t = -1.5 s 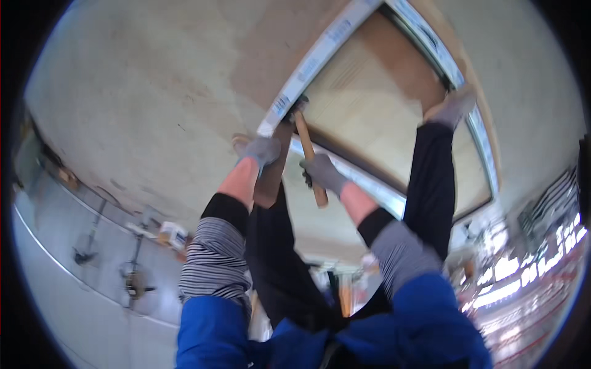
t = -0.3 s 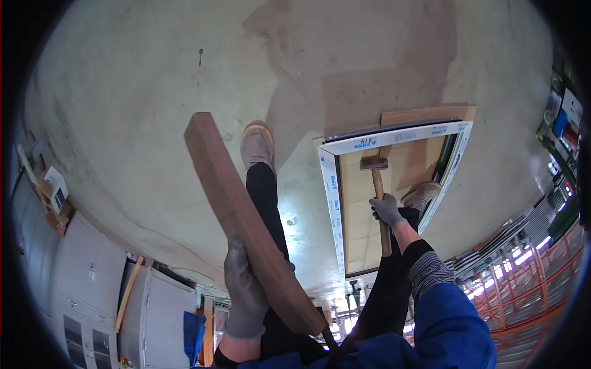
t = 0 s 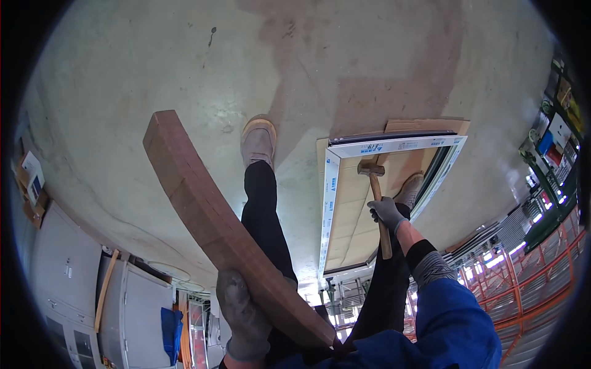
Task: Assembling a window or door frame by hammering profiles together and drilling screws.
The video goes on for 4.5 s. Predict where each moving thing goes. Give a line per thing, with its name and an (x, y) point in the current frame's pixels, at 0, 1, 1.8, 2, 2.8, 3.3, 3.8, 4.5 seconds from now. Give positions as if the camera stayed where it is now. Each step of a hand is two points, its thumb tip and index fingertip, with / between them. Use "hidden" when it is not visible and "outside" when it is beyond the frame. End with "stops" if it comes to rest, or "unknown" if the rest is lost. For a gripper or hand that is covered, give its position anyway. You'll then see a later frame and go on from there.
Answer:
wooden-handled hammer: (379, 199) (246, 83) stops
brown wooden block: (222, 235) (152, 125) stops
green cordless drill: hidden hidden (332, 287) (332, 287) (332, 287) (334, 289) (339, 333) (379, 358)
left hand: (222, 275)/(256, 255) (132, 238)/(127, 234) (247, 326)/(253, 317) (299, 312)/(301, 305) (309, 324)/(310, 323) (290, 343)/(287, 341) (334, 333)/(333, 328) (377, 358)/(378, 350)
right hand: (369, 205)/(373, 208) (217, 285)/(226, 256) (248, 329)/(247, 324) (270, 331)/(268, 324) (312, 302)/(310, 300) (330, 285)/(327, 284) (332, 332)/(336, 327) (371, 353)/(380, 351)

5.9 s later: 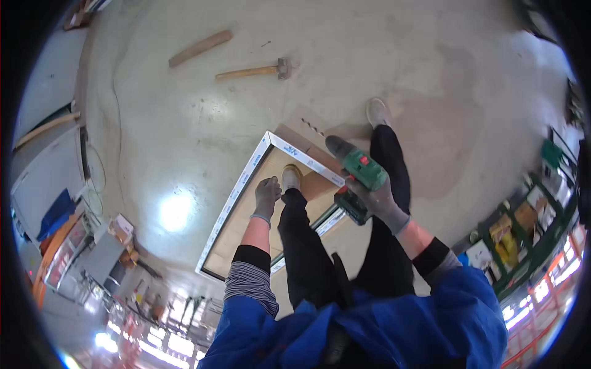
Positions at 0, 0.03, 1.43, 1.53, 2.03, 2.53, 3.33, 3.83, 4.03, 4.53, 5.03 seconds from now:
green cordless drill: (360, 170) (356, 159) (321, 184) (318, 185) (313, 183) (284, 169) (311, 191) (304, 193) (302, 191) (304, 194) (299, 190)
rectangular metal window frame: (263, 217) (263, 217) (255, 222) (253, 224) stops
left hand: (274, 185)/(275, 190) (276, 179)/(278, 184) (273, 223)/(269, 221) (272, 225)/(268, 223) (274, 226)/(270, 225) (272, 225)/(270, 225) (267, 225)/(263, 224) (267, 229)/(260, 224) (266, 230)/(262, 224) (263, 229)/(265, 224) (263, 231)/(257, 222)
right hand: (346, 192)/(346, 181) (346, 182)/(345, 170) (333, 197)/(320, 172) (330, 196)/(317, 170) (325, 193)/(309, 169) (303, 173)/(283, 154) (326, 204)/(309, 181) (316, 206)/(303, 189) (315, 206)/(299, 186) (314, 209)/(301, 195) (309, 205)/(296, 189)

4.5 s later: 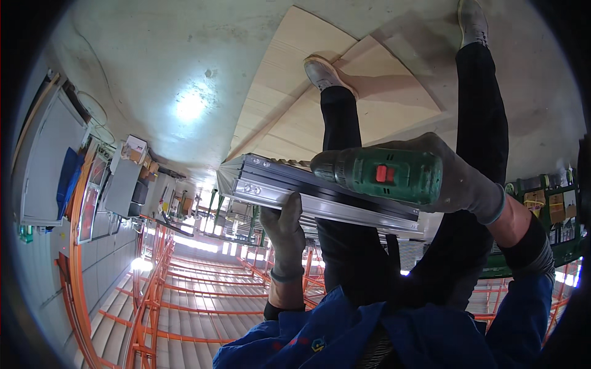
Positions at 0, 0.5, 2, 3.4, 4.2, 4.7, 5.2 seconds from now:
green cordless drill: (380, 173) (377, 176) (357, 218) (343, 151) (407, 166) (396, 167) (355, 176)
rectangular metal window frame: (270, 186) (268, 187) (266, 176) (275, 177) (282, 171) stops
left hand: (292, 195)/(294, 182) (292, 199)/(281, 179) (292, 187)/(288, 178) (297, 183)/(286, 169) (294, 169)/(286, 158) (301, 166)/(293, 154) (302, 164)/(289, 147)
right hand: (391, 204)/(373, 172) (386, 203)/(367, 165) (368, 220)/(349, 173) (369, 175)/(353, 139) (413, 197)/(396, 146) (396, 185)/(376, 139) (367, 191)/(346, 143)

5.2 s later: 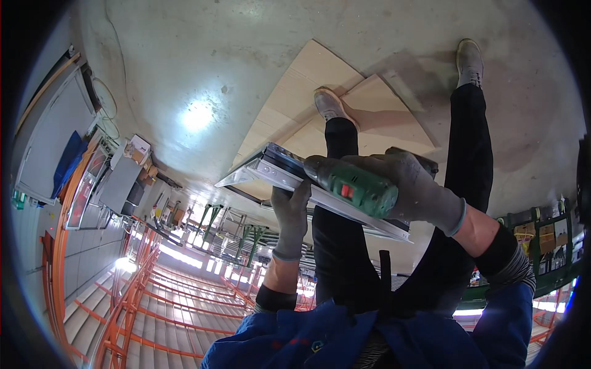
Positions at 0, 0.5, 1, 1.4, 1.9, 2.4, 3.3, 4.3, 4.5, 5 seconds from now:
wooden-handled hammer: hidden hidden outside outside outside outside outside (321, 19) (277, 28) (250, 173)
brown wooden block: hidden hidden hidden hidden hidden hidden outside outside outside (114, 104)
green cordless drill: (354, 185) (419, 153) outside (505, 0) (506, 18) (510, 27) stops
rectangular metal window frame: (286, 187) (289, 187) (319, 163) (323, 151) (322, 153) stops
left hand: (308, 181)/(298, 166) (314, 173)/(307, 166) (352, 123)/(347, 120) (371, 96)/(362, 95) (370, 98)/(357, 98) (345, 139)/(343, 140) (288, 190)/(292, 199) outside outside (113, 120)/(123, 92)
right hand: (362, 204)/(348, 163) (416, 173)/(411, 137) (476, 7)/(478, 3) (496, 3)/outside (498, 28)/(503, 24) (493, 84)/(501, 79) outside (313, 12)/(313, 17) (268, 22)/(269, 26) (240, 196)/(242, 184)

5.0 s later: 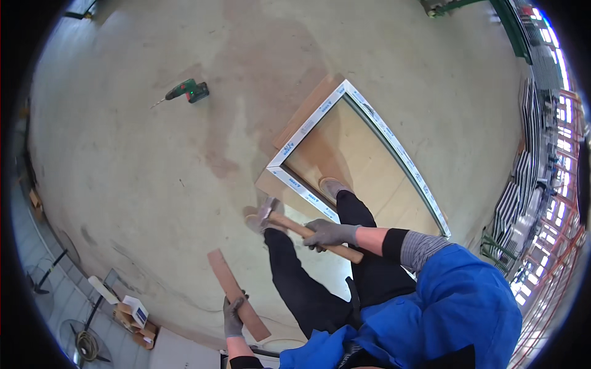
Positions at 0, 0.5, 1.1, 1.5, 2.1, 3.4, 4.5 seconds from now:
wooden-handled hammer: (309, 234) (370, 203) (368, 190) (343, 167) (311, 188) stops
brown wooden block: (236, 297) (258, 231) (309, 201) (291, 213) (287, 194) (280, 199) (281, 204)
left hand: (240, 300)/(235, 290) (261, 232)/(262, 221) (318, 204)/(322, 210) (300, 196)/(295, 197) (294, 180)/(292, 188) (288, 180)/(278, 186) (285, 183)/(279, 190)
right hand: (304, 243)/(307, 241) (364, 207)/(364, 209) (380, 191)/(376, 187) (346, 166)/(345, 163) (309, 176)/(310, 183) (310, 176)/(312, 179) (322, 177)/(321, 180)

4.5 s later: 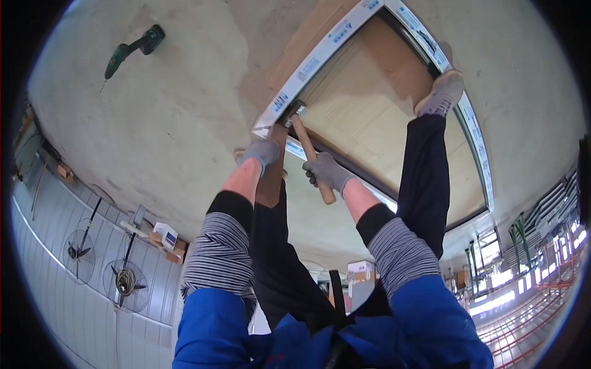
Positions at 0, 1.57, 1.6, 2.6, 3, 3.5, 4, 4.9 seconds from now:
wooden-handled hammer: (309, 151) (412, 107) (398, 113) (372, 125) (320, 181) (409, 219) (515, 218) (549, 238)
brown wooden block: (272, 166) (283, 170) (286, 168) (288, 174) (269, 196) (223, 231) (281, 310) (300, 295)
left hand: (276, 142)/(271, 146) (285, 150)/(282, 151) (295, 144)/(291, 146) (284, 154)/(279, 157) (266, 183)/(265, 186) (214, 231)/(224, 229) (291, 314)/(285, 313) (314, 313)/(309, 294)
right hand: (327, 144)/(326, 146) (381, 116)/(378, 122) (378, 123)/(374, 128) (341, 139)/(344, 145) (316, 200)/(322, 202) (388, 239)/(395, 236) (497, 242)/(494, 233) (536, 252)/(534, 256)

